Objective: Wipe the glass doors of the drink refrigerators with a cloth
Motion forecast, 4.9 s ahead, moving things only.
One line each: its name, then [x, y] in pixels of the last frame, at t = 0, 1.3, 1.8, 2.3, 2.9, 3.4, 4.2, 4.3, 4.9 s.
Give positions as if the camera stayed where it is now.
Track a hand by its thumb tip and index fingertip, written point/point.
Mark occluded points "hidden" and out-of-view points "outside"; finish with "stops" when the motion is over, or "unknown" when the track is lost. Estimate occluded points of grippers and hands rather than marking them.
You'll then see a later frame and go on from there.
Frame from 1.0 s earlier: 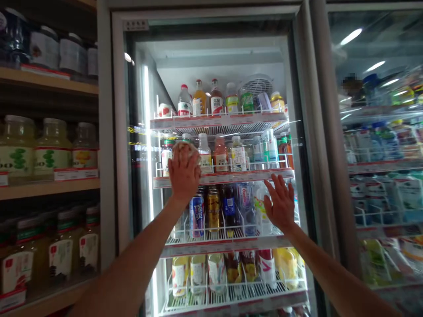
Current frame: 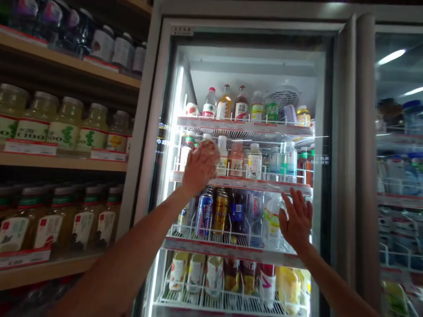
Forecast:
crumpled beige cloth: [209, 153] [217, 233] [200, 208] [213, 163] [274, 173] [284, 179] [305, 195] [281, 232] [260, 214]
left hand: [217, 170]/[223, 158] [206, 240]/[217, 232] [200, 226]/[208, 212] [224, 186]/[226, 171] [270, 184]/[269, 172] [263, 199]/[257, 173] [221, 199]/[217, 180] [221, 200]/[218, 181] [219, 212]/[220, 196]

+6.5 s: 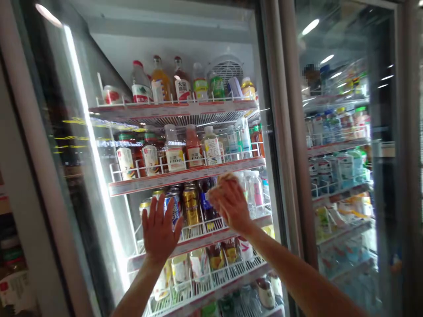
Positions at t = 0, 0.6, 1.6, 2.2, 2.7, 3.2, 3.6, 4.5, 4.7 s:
crumpled beige cloth: [223, 189] [261, 150] [200, 167] [234, 132] [204, 148] [161, 150] [216, 155] [270, 210] [214, 241]
right hand: [230, 197]/[224, 183] [239, 168]/[241, 150] [206, 176]/[198, 160] [215, 148]/[214, 130] [207, 163]/[202, 148] [170, 163]/[158, 147] [214, 167]/[210, 151] [250, 221]/[254, 208] [220, 246]/[211, 235]

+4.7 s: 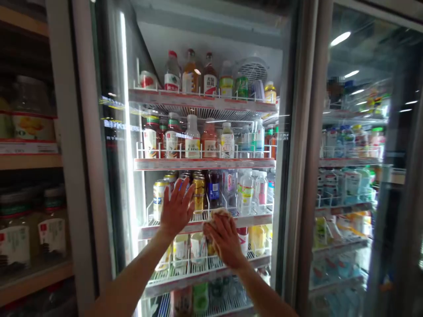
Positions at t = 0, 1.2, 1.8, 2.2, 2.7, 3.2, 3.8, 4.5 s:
crumpled beige cloth: [219, 225] [352, 142] [388, 130] [408, 130] [376, 137] [356, 152] [410, 157] [362, 175]
left hand: [195, 201]/[196, 184] [347, 166]/[359, 153] [328, 147]/[328, 132] [329, 146]/[329, 132] [327, 146]/[326, 132] [328, 150]/[332, 134] [328, 166]/[344, 152] [329, 166]/[341, 152]
right hand: [224, 230]/[218, 219] [343, 148]/[344, 136] [372, 138]/[376, 126] [389, 135]/[392, 124] [369, 147]/[372, 136] [358, 160]/[360, 149] [381, 164]/[395, 153] [362, 182]/[365, 172]

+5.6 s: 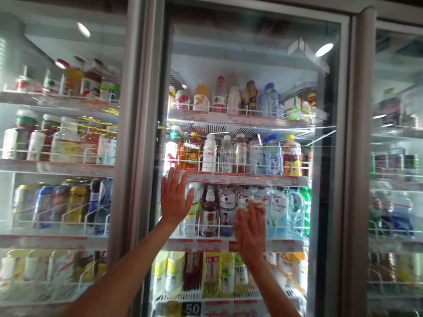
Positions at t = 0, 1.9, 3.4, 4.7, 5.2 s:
crumpled beige cloth: [251, 213] [216, 195] [223, 196] [205, 199] [214, 218]
left hand: [192, 189]/[189, 172] [182, 212]/[188, 193] [200, 211]/[205, 194] [195, 215]/[203, 199] [214, 226]/[217, 212]
right hand: [248, 226]/[247, 212] [207, 215]/[221, 198] [218, 206]/[215, 187] [195, 216]/[196, 195] [261, 236]/[261, 220]

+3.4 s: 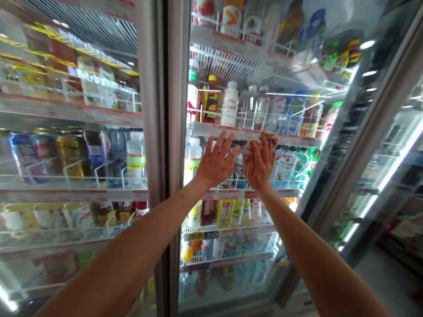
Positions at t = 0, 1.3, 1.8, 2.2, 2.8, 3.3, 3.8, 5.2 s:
crumpled beige cloth: [260, 149] [242, 151] [247, 170] [227, 193] [289, 202] [261, 203] [279, 208] [239, 223]
left hand: [234, 163]/[240, 147] [232, 166]/[242, 151] [246, 176]/[249, 164] [251, 187]/[249, 174] [291, 212]/[295, 202] [264, 212]/[269, 201] [273, 212]/[279, 203] [242, 230]/[247, 221]
right hand: [251, 159]/[253, 140] [228, 168]/[233, 147] [283, 184]/[289, 171] [293, 201]/[295, 189] [295, 205]/[299, 194] [297, 206]/[301, 194] [289, 210]/[296, 200] [282, 221]/[290, 214]

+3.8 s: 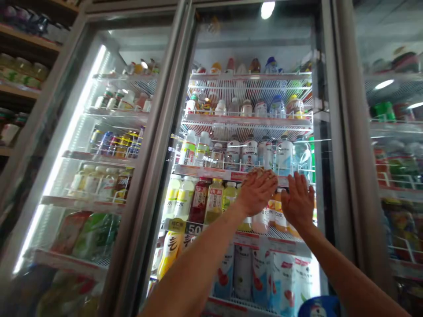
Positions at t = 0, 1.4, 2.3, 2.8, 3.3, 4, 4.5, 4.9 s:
crumpled beige cloth: [262, 179] [213, 192] [183, 209] [181, 218] [187, 224] [214, 216] [281, 233] [264, 247]
left hand: [255, 184]/[260, 172] [217, 204]/[223, 191] [202, 220]/[203, 205] [201, 228]/[200, 213] [199, 240]/[201, 225] [221, 239]/[219, 218] [193, 240]/[186, 221] [193, 240]/[185, 222]
right hand: [284, 191]/[290, 175] [279, 210]/[284, 193] [280, 218]/[285, 201] [258, 244]/[260, 227] [245, 249]/[248, 232] [219, 251]/[219, 228] [259, 243]/[266, 229] [254, 261]/[252, 244]

